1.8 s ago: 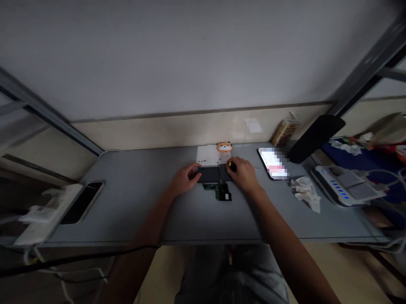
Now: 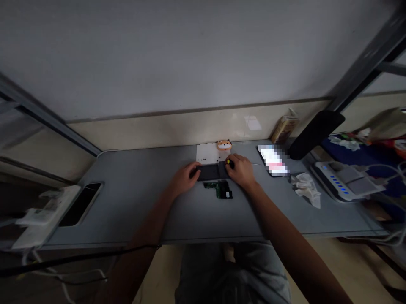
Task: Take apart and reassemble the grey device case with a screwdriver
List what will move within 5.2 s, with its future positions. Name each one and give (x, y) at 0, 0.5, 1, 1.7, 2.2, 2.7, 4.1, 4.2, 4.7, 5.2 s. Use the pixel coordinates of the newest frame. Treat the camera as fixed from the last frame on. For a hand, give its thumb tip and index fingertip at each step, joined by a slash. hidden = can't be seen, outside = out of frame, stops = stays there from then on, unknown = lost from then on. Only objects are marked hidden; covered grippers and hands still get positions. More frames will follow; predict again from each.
black and yellow screwdriver: (231, 164) (231, 163) (232, 165) (233, 165) (233, 165) (234, 166) (235, 164) (234, 164) (230, 197) (226, 173)
green circuit board: (221, 189) (221, 189) (221, 189) (221, 189) (221, 189) (221, 189) (221, 189) (221, 189) (219, 189) (213, 170)
right hand: (228, 164)/(224, 164) (229, 164)/(225, 164) (230, 165)/(226, 165) (230, 166)/(226, 165) (230, 166)/(226, 166) (231, 167)/(228, 166) (231, 166)/(227, 165) (231, 165)/(227, 165) (222, 200)/(221, 188) (216, 179)/(217, 171)

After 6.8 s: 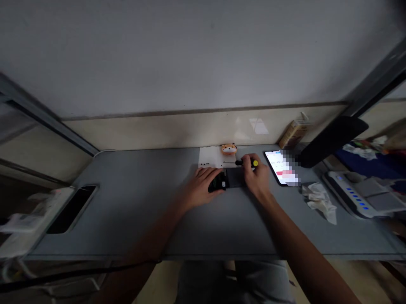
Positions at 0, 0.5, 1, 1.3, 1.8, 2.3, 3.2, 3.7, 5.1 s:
black and yellow screwdriver: (246, 163) (241, 163) (247, 163) (248, 163) (249, 163) (249, 165) (243, 167) (240, 167) (229, 160)
left hand: (223, 189)/(224, 170) (221, 189)/(223, 169) (220, 189)/(219, 166) (220, 189)/(219, 166) (221, 188)/(220, 167) (215, 176)/(216, 176) (221, 185)/(220, 170) (221, 187)/(221, 172) (220, 187)/(219, 179)
right hand: (244, 154)/(241, 162) (240, 155)/(238, 163) (256, 148)/(245, 161) (256, 146)/(246, 161) (258, 146)/(247, 161) (253, 148)/(243, 163) (240, 158)/(240, 162) (237, 160)/(238, 163) (234, 147)/(228, 155)

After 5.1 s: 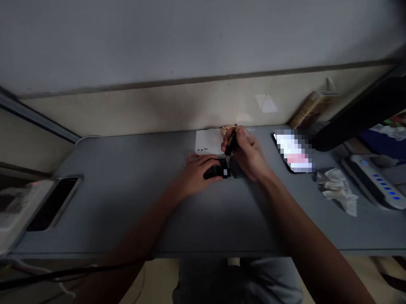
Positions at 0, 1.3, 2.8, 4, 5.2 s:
black and yellow screwdriver: (232, 144) (244, 142) (241, 144) (250, 137) (239, 144)
left hand: (220, 175)/(219, 167) (220, 174)/(220, 168) (219, 175)/(220, 168) (216, 172)/(221, 169) (207, 157)/(207, 161)
right hand: (240, 126)/(230, 137) (253, 120)/(240, 137) (252, 118)/(241, 134) (249, 120)/(247, 137) (243, 126)/(239, 139)

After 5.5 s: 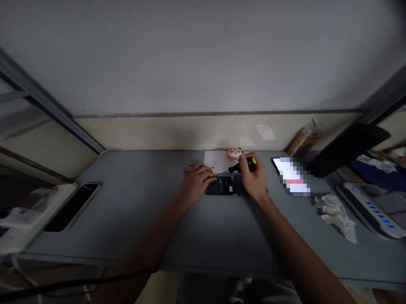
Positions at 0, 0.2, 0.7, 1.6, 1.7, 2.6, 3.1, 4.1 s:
black and yellow screwdriver: (239, 166) (240, 166) (243, 165) (236, 163) (234, 163) (229, 163) (221, 156) (222, 158)
left hand: (215, 175)/(215, 178) (216, 175)/(214, 178) (215, 174)/(215, 177) (208, 170)/(212, 167) (206, 169)/(210, 169) (212, 175)/(214, 178) stops
right hand: (240, 154)/(239, 162) (242, 153)/(240, 162) (245, 152)/(243, 161) (236, 157)/(234, 159) (234, 157)/(232, 161) (226, 159)/(229, 164) (213, 149)/(222, 157) (228, 141)/(219, 152)

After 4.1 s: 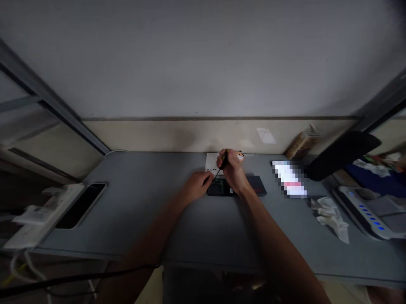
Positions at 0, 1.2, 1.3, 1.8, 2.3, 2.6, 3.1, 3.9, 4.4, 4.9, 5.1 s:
left hand: (211, 177)/(214, 181) (213, 186)/(215, 180) (212, 186)/(214, 180) (212, 185)/(213, 182) (212, 185)/(214, 182) (213, 184)/(214, 181) (211, 183)/(214, 181) (210, 178)/(216, 180) (210, 179)/(213, 180) (211, 184)/(213, 181) (211, 184)/(213, 181)
right hand: (230, 147)/(221, 156) (227, 152)/(233, 160) (234, 149)/(230, 158) (231, 150)/(225, 155) (229, 150)/(232, 161) (236, 147)/(225, 153) (233, 150)/(223, 155) (227, 151)/(227, 158) stops

